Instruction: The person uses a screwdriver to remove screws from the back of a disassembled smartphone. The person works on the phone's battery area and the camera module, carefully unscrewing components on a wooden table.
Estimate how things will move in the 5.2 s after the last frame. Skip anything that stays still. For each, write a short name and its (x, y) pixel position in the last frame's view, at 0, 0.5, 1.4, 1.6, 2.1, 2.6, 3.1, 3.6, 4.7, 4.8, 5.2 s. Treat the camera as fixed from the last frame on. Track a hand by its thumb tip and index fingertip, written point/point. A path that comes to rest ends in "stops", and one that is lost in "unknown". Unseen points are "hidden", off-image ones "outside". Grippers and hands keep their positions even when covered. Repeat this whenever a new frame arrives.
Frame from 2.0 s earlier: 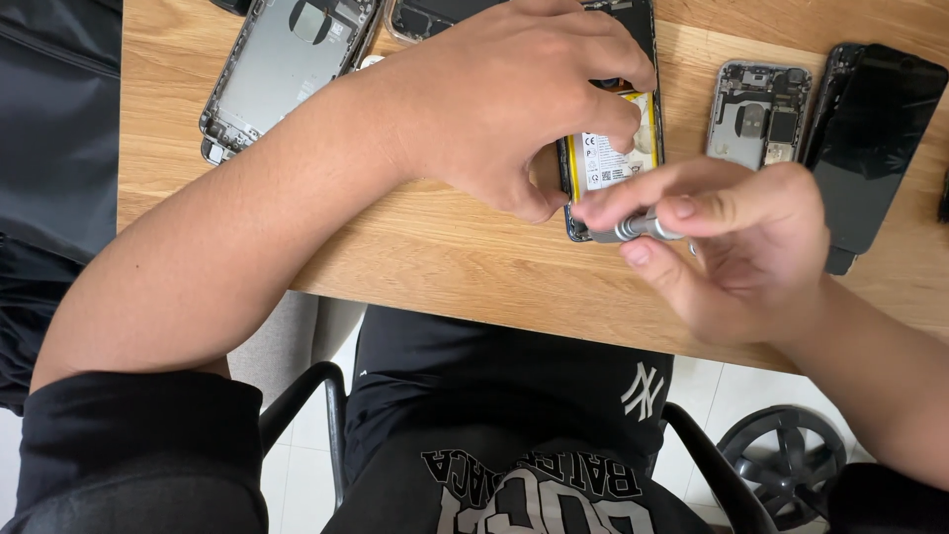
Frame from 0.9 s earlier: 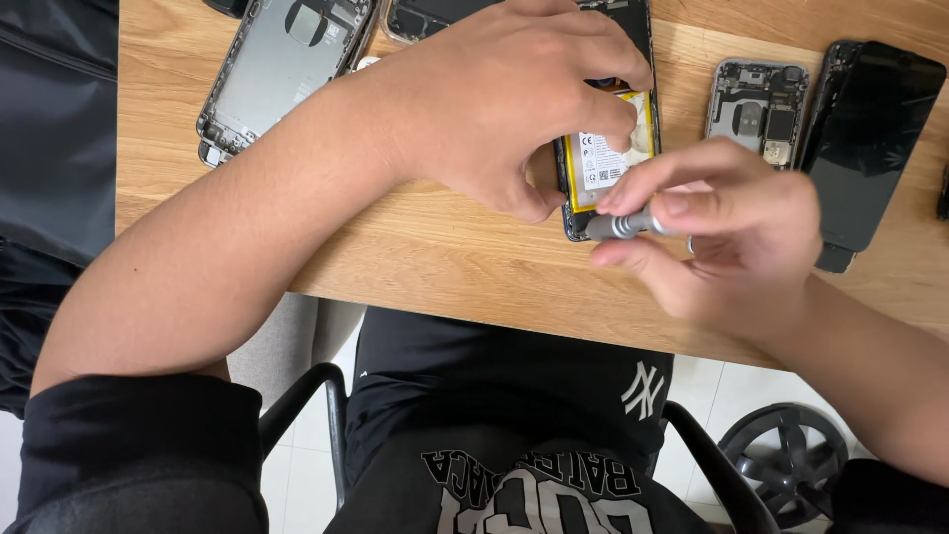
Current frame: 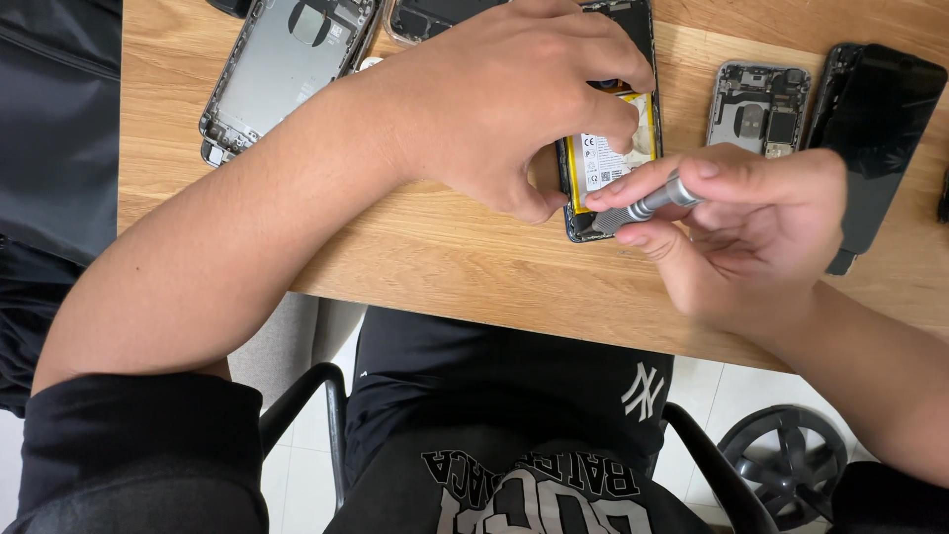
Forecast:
silver precision screwdriver: (644, 206) (743, 117) outside outside (744, 180) (722, 175) (671, 201) (654, 208) (655, 205) (658, 203) (671, 207)
left hand: (544, 209)/(609, 152) (631, 262)/(630, 209) (746, 203)/(734, 190) (749, 207)/(756, 170) (594, 194)/(659, 160) (551, 215)/(607, 163) (544, 214)/(613, 160) (546, 212)/(613, 164) (548, 222)/(616, 165) (545, 222)/(607, 169) (549, 222)/(616, 177)
right hand: (629, 227)/(699, 168) (720, 135)/outside outside outside (701, 215)/(832, 136) (699, 200)/(797, 136) (636, 243)/(699, 186) (629, 243)/(682, 200) (639, 223)/(679, 190) (662, 214)/(700, 175) (662, 237)/(691, 201)

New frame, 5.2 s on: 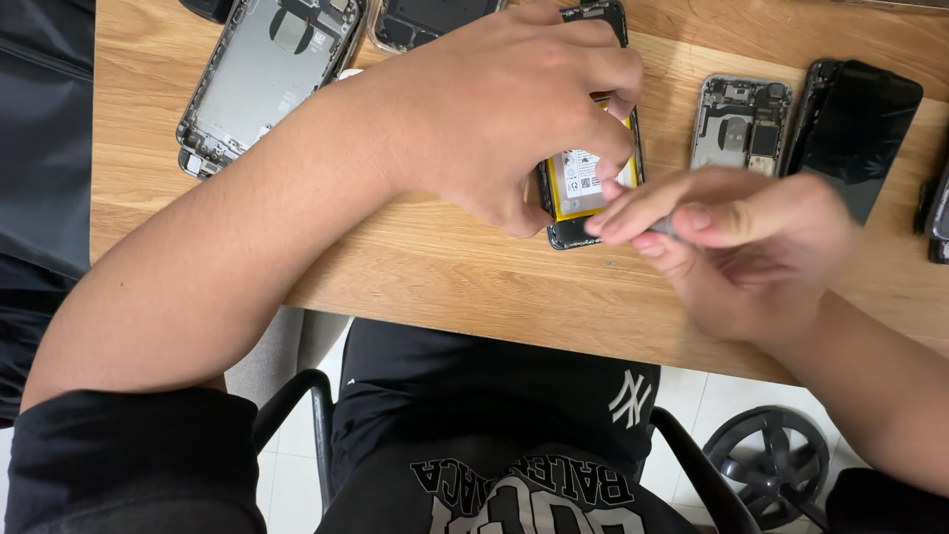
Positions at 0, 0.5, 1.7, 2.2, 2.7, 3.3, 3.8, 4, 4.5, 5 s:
silver precision screwdriver: (655, 224) (644, 225) (664, 219) (640, 220) (656, 210) (649, 212) (637, 217) (647, 214) (636, 215) (693, 201)
left hand: (536, 233)/(602, 189) (534, 227)/(600, 176) (535, 231)/(596, 179) (533, 234)/(583, 182) (536, 234)/(611, 169) (530, 234)/(640, 153) (531, 240)/(607, 167) stops
right hand: (647, 252)/(674, 219) (627, 241)/(652, 225) (654, 240)/(683, 207) (634, 270)/(671, 212) (630, 251)/(695, 186) (661, 228)/(677, 196) (617, 289)/(668, 205) (649, 239)/(679, 195) (607, 256)/(664, 197) (681, 206)/(675, 199)

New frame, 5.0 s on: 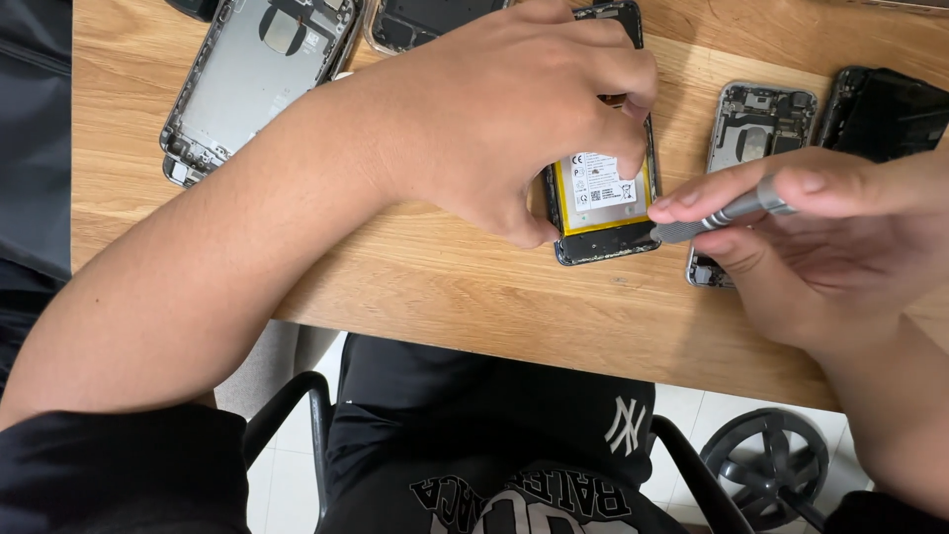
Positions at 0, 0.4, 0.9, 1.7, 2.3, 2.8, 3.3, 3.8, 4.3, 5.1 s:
silver precision screwdriver: (715, 217) (693, 234) (696, 220) (706, 170) (685, 238) (693, 239) (716, 237) (699, 253) (694, 236) (720, 246)
left hand: (542, 245)/(619, 178) (541, 240)/(615, 176) (549, 244)/(617, 177) (548, 240)/(627, 176) (544, 241)/(616, 176) (546, 240)/(619, 175) (542, 242)/(615, 173) (545, 239)/(628, 188) (574, 255)/(624, 167) (576, 260)/(616, 167)
right hand: (701, 221)/(695, 214) (688, 254)/(738, 209) (683, 229)/(670, 221) (694, 196)/(777, 122) (666, 271)/(724, 231) (695, 256)/(731, 225) (698, 246)/(757, 222) (658, 323)/(744, 251) (669, 254)/(738, 221) (713, 265)/(768, 236)

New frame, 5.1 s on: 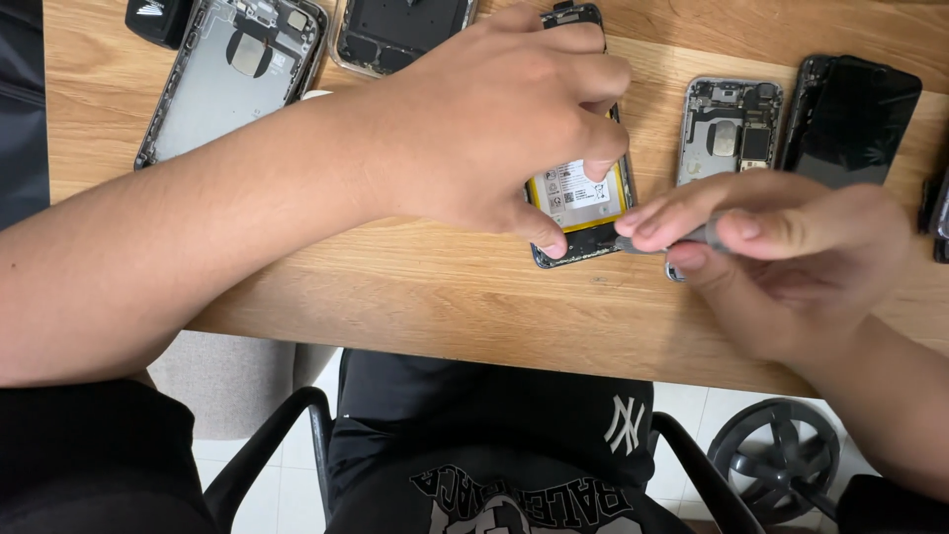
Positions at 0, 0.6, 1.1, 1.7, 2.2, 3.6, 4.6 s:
silver precision screwdriver: (682, 237) (677, 226) (669, 242) (666, 241) (672, 248) (644, 258) (660, 225)
right hand: (680, 257)/(722, 225) (674, 240)/(723, 200) (636, 312)/(714, 233) (661, 285)/(722, 235) (710, 266)/(653, 251) (657, 301)/(663, 289) (678, 244)/(692, 211)

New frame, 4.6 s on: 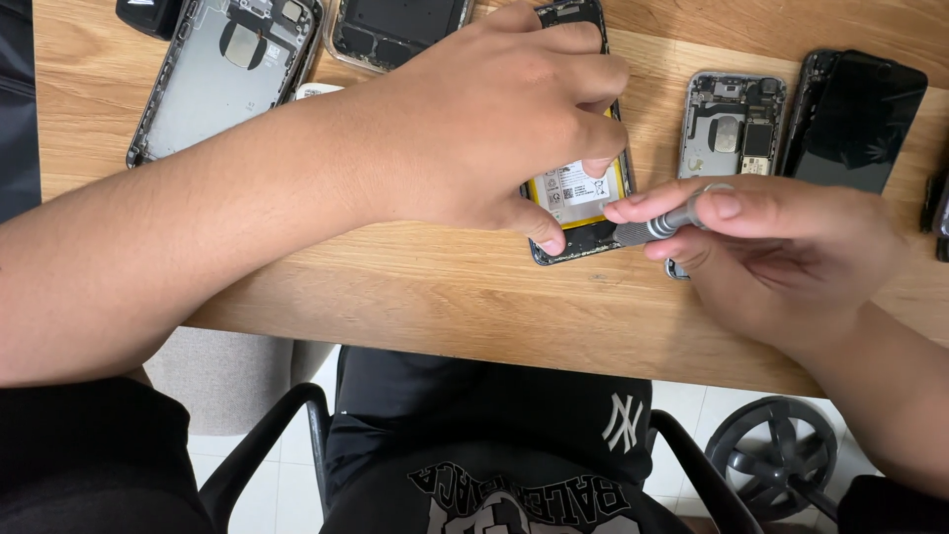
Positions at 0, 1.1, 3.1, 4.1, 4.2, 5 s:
silver precision screwdriver: (663, 224) (779, 116) (693, 216) (698, 234) (701, 221) (695, 229)
opened black smartphone with yellow-edged battery: (572, 135) (563, 130) (563, 130) (565, 129) (563, 131) (570, 164)
left hand: (549, 257)/(588, 159) (666, 233)/(663, 220) unknown
right hand: (680, 244)/(695, 210) (765, 131)/(904, 7) (670, 245)/(735, 187) (712, 269)/(748, 237) (670, 288)/(768, 201) (673, 251)/(663, 236)

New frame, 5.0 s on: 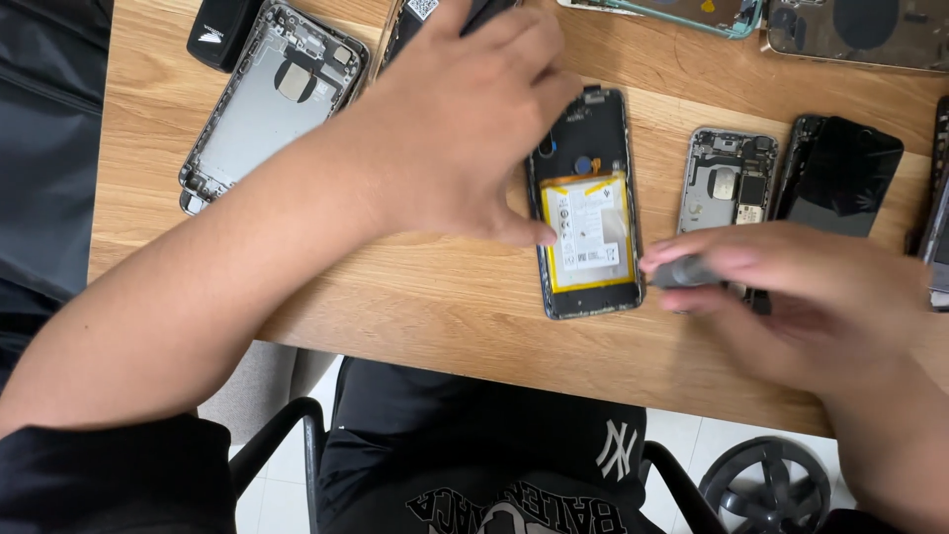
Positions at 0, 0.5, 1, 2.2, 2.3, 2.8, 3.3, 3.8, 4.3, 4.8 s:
silver precision screwdriver: (697, 270) (776, 153) (696, 168) (688, 211) (690, 206) (689, 178) (693, 201) (690, 182) (693, 164) (684, 183)
opened black smartphone with yellow-edged battery: (584, 203) (610, 287) stops
left hand: (547, 250)/(559, 97) (588, 286)/(640, 194) (585, 329)/(600, 299) stops
right hand: (677, 289)/(668, 275) (729, 178)/(867, 101) (677, 188)/(780, 139) (740, 200)/(661, 202) (724, 194)/(663, 199) (699, 195)/(740, 156) (664, 223)/(693, 193) (704, 189)/(728, 169) (652, 233)/(745, 121) (693, 202)/(727, 158)

